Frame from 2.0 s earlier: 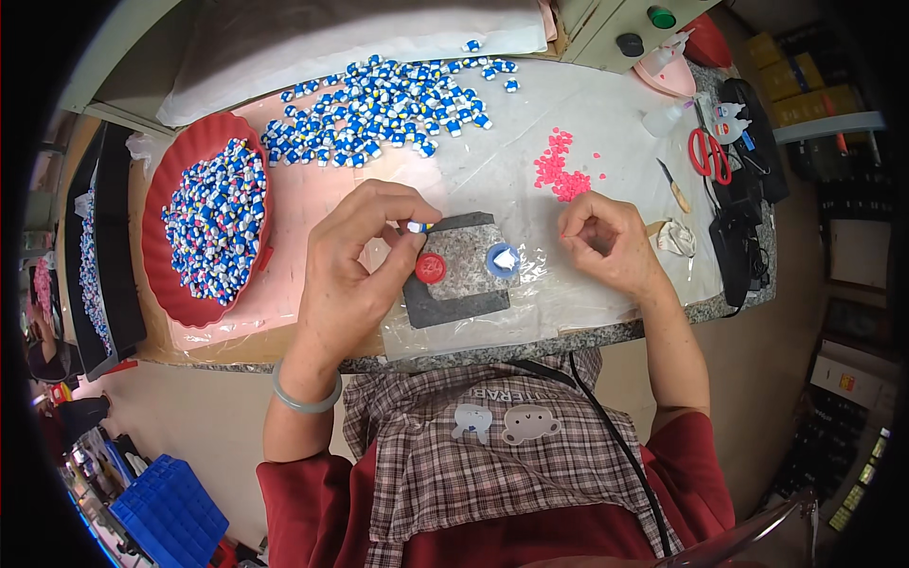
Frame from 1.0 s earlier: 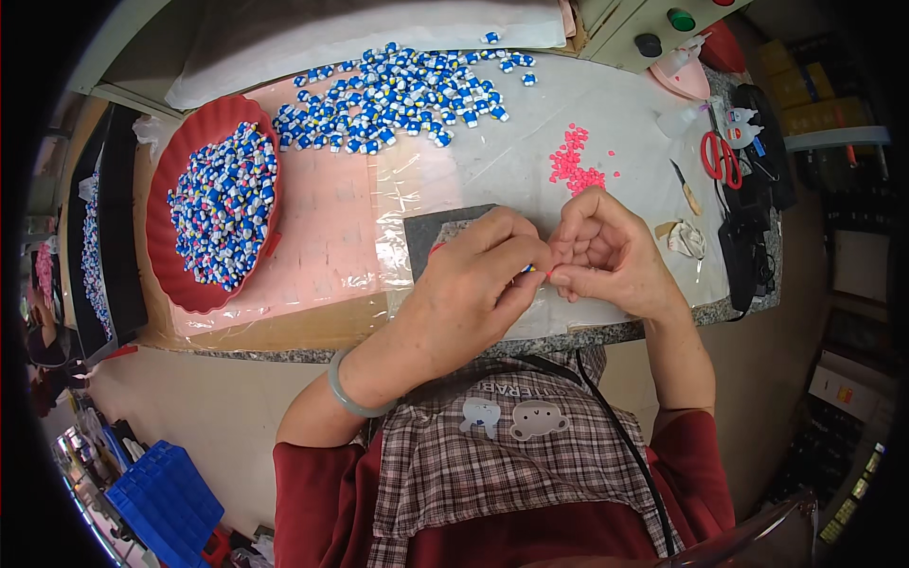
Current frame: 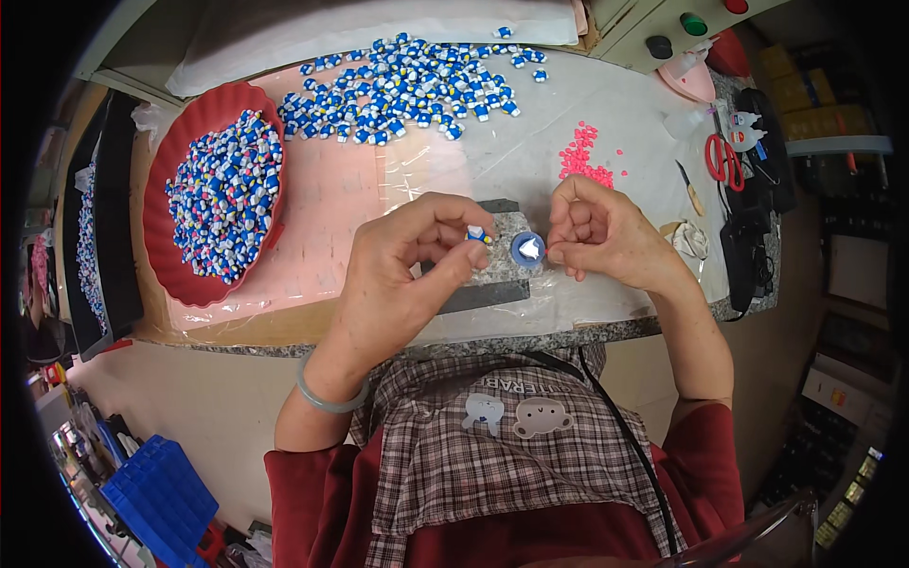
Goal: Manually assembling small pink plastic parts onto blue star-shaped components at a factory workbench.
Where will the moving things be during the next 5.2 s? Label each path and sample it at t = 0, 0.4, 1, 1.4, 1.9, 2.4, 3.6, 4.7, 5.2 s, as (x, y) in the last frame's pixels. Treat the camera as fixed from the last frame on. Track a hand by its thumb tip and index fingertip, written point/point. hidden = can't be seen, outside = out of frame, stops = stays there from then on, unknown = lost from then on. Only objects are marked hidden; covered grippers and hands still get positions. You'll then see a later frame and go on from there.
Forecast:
blue and white toy piece: (479, 236) (480, 244) (523, 256) (529, 258) (530, 257) (537, 256) hidden hidden hidden
blue and white toy piece: (510, 108) (510, 108) (510, 108) (510, 108) (510, 108) (510, 108) (510, 108) (510, 108) (514, 136)
left hand: (478, 249)/(490, 226) (475, 256)/(494, 227) (513, 267)/(530, 240) (519, 268)/(537, 244) (522, 265)/(535, 242) (523, 258)/(538, 237) (216, 187)/(215, 171) (451, 111)/(473, 98) (499, 108)/(503, 109)
right hand: (549, 259)/(560, 223) (548, 258)/(556, 223) (554, 274)/(573, 232) (544, 268)/(562, 233) (539, 265)/(560, 234) (617, 221)/(584, 230) (650, 213)/(644, 205) (633, 184)/(637, 179) (627, 205)/(634, 201)

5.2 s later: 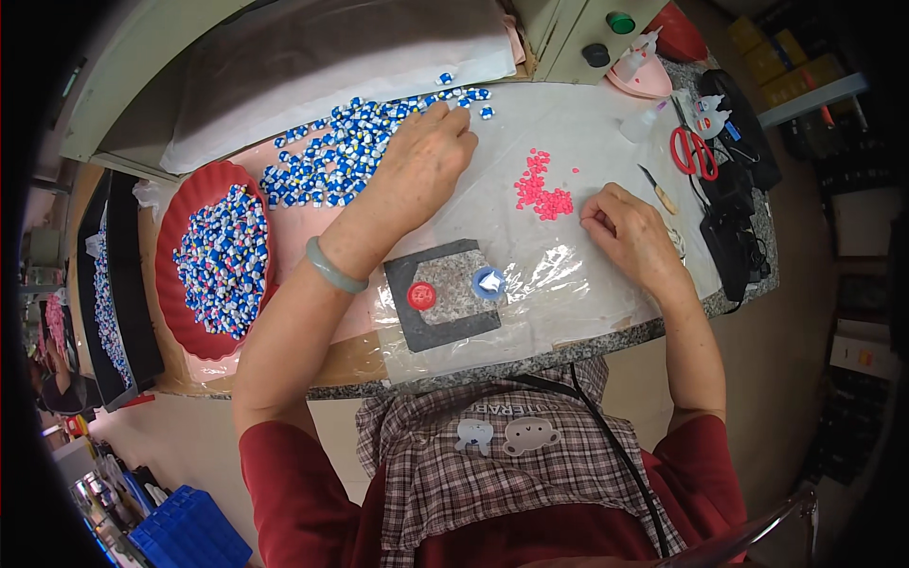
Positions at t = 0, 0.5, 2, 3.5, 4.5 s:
blue and white toy piece: (463, 181) (466, 217) (476, 282) hidden hidden
left hand: (452, 153)/(456, 153) (457, 227)/(470, 208) (472, 297)/(478, 269) (214, 272)/(207, 253) (396, 190)/(409, 174)
right hand: (593, 220)/(599, 215) (567, 250)/(572, 242) (514, 284)/(529, 254) (582, 219)/(579, 211) (557, 236)/(558, 233)

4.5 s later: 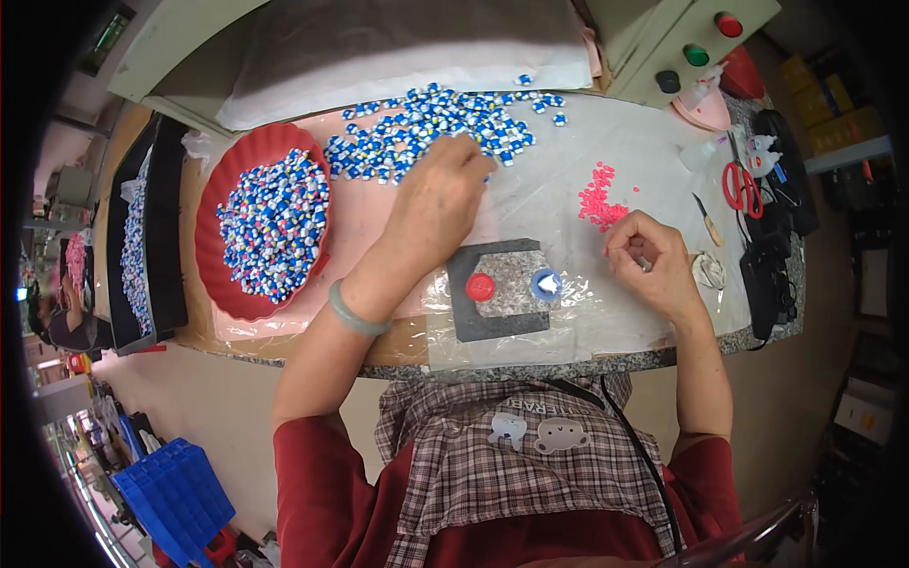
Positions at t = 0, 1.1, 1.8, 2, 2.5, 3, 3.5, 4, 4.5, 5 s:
blue and white toy piece: hidden (494, 202) (514, 250) (539, 272) (550, 290) (549, 288) hidden hidden hidden hidden
small pink plastic part: hidden hidden hidden (579, 291) (560, 292) hidden hidden hidden hidden hidden
left hand: (474, 181)/(488, 167) (490, 209)/(504, 192) (504, 262)/(516, 240) (525, 278)/(535, 257) (542, 295)/(550, 280) (540, 292)/(545, 278) (274, 233)/(274, 214) (304, 198)/(301, 170) (278, 248)/(266, 219) (485, 169)/(489, 130)
right hand: (618, 252)/(619, 249) (579, 289)/(581, 272) (576, 287)/(584, 265) (584, 284)/(595, 259) (566, 290)/(576, 267) (559, 284)/(573, 262) (616, 252)/(610, 259) (627, 249)/(620, 261) (636, 245)/(631, 259) (658, 248)/(651, 264)

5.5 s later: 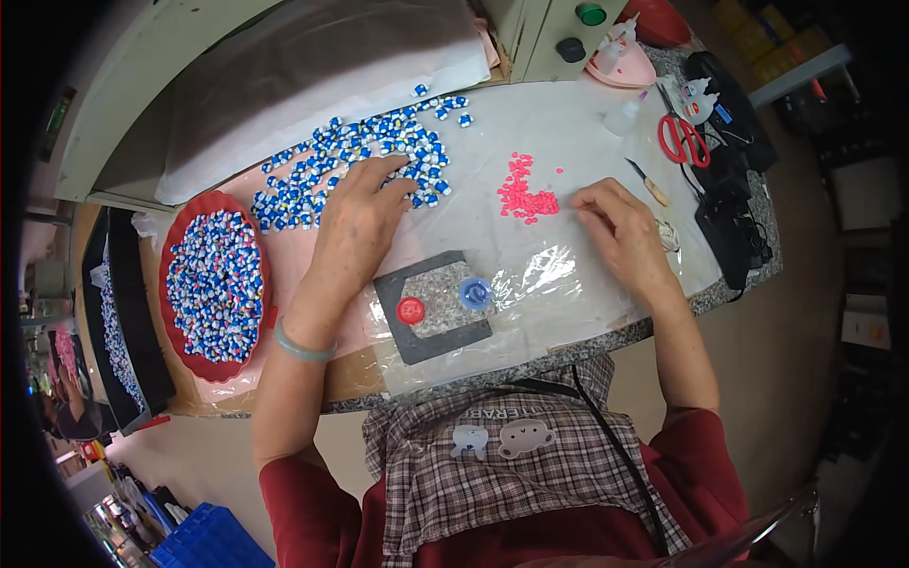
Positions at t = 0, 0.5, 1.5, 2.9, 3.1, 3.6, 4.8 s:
blue and white toy piece: hidden hidden (401, 290) (420, 286) (420, 291) (431, 296) (456, 302)
small pink plastic part: hidden hidden hidden hidden (530, 259) (510, 289) (490, 303)
left hand: (406, 205)/(409, 188) (398, 202)/(400, 184) (407, 300)/(412, 274) (409, 294)/(425, 269) (414, 297)/(424, 274) (420, 298)/(430, 280) (453, 316)/(457, 291)
right hand: (586, 212)/(583, 203) (573, 177)/(569, 168) (563, 237)/(556, 230) (555, 257)/(555, 252) (541, 260)/(540, 254) (511, 289)/(526, 265) (495, 304)/(504, 268)

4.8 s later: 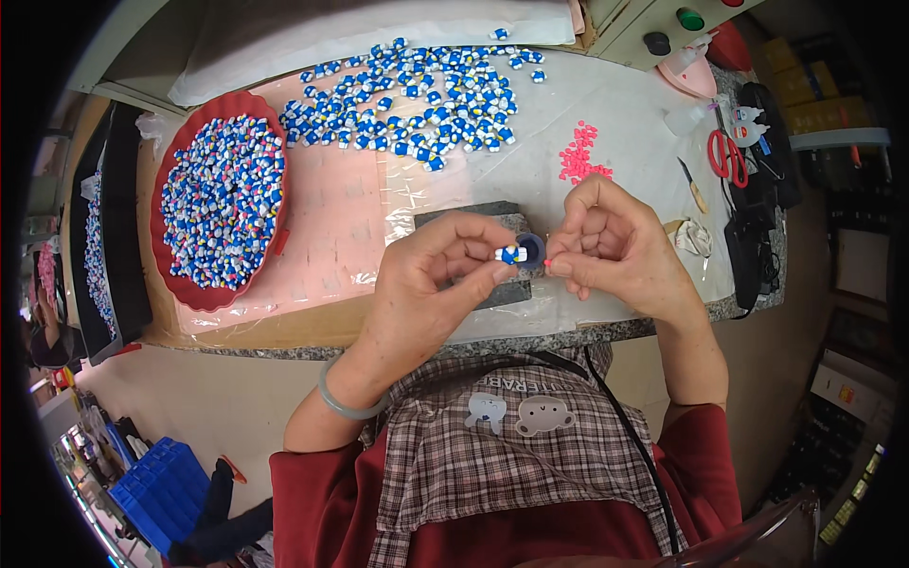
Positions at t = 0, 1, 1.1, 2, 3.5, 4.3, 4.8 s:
small pink plastic part: (548, 263) (515, 258) (505, 255) hidden hidden hidden hidden
blue and white toy piece: (435, 163) (435, 163) (435, 163) (435, 163) hidden (512, 229) (522, 236)
small pink plastic part: hidden hidden hidden hidden (571, 233) (582, 234) (562, 256)
left hand: (505, 269)/(514, 243) (495, 263)/(502, 243) (484, 261)/(490, 242) (396, 174)/(405, 153) (429, 165)/(440, 149) (520, 239)/(524, 223) (548, 256)/(557, 245)
right hand: (553, 265)/(570, 230) (531, 259)/(548, 237) (535, 260)/(550, 238) (583, 213)/(580, 203) (578, 227)/(568, 222) (583, 229)/(580, 211) (567, 254)/(572, 215)

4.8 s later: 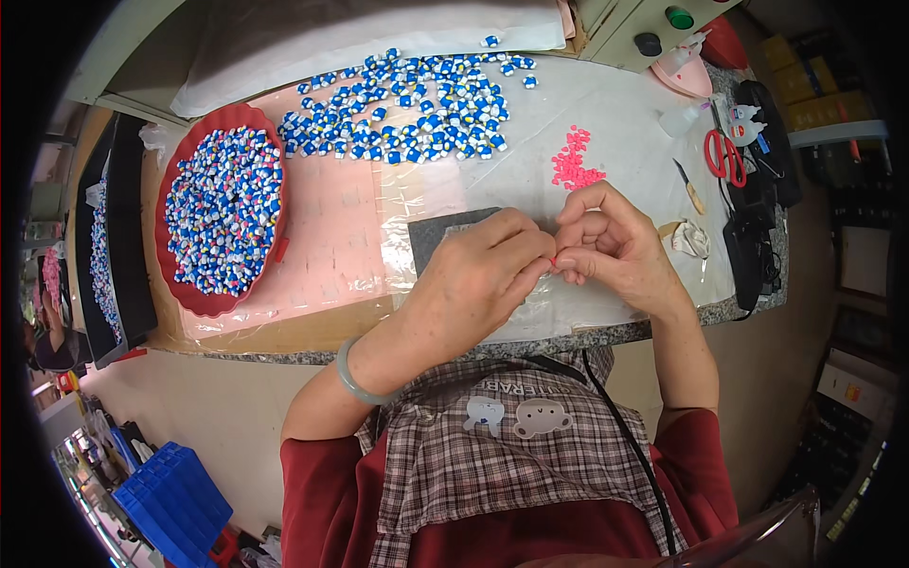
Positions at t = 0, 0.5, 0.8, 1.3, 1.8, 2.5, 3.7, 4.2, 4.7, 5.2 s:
blue and white toy piece: (513, 242) (523, 249) (487, 231) (481, 246) (511, 259) (520, 261) hidden hidden hidden hidden
small pink plastic part: (554, 261) (557, 259) (544, 261) (540, 262) (535, 263) (528, 258) hidden hidden hidden hidden
blue and white toy piece: hidden hidden hidden hidden hidden hidden (499, 144) (499, 144) (498, 147) (513, 132)
left hand: (540, 261)/(548, 250) (531, 259)/(532, 245) (484, 244)/(490, 218) (475, 258)/(484, 235) (501, 270)/(510, 247) (511, 270)/(520, 250) (204, 206)/(196, 187) (415, 162)/(424, 138) (480, 150)/(492, 143) (504, 140)/(508, 137)
right hand: (559, 259)/(563, 220) (561, 257)/(571, 223) (547, 256)/(556, 224) (542, 258)/(546, 228) (540, 260)/(556, 224) (534, 258)/(548, 226) (621, 201)/(613, 195) (593, 214)/(586, 204) (588, 222)/(588, 216) (579, 232)/(576, 227)

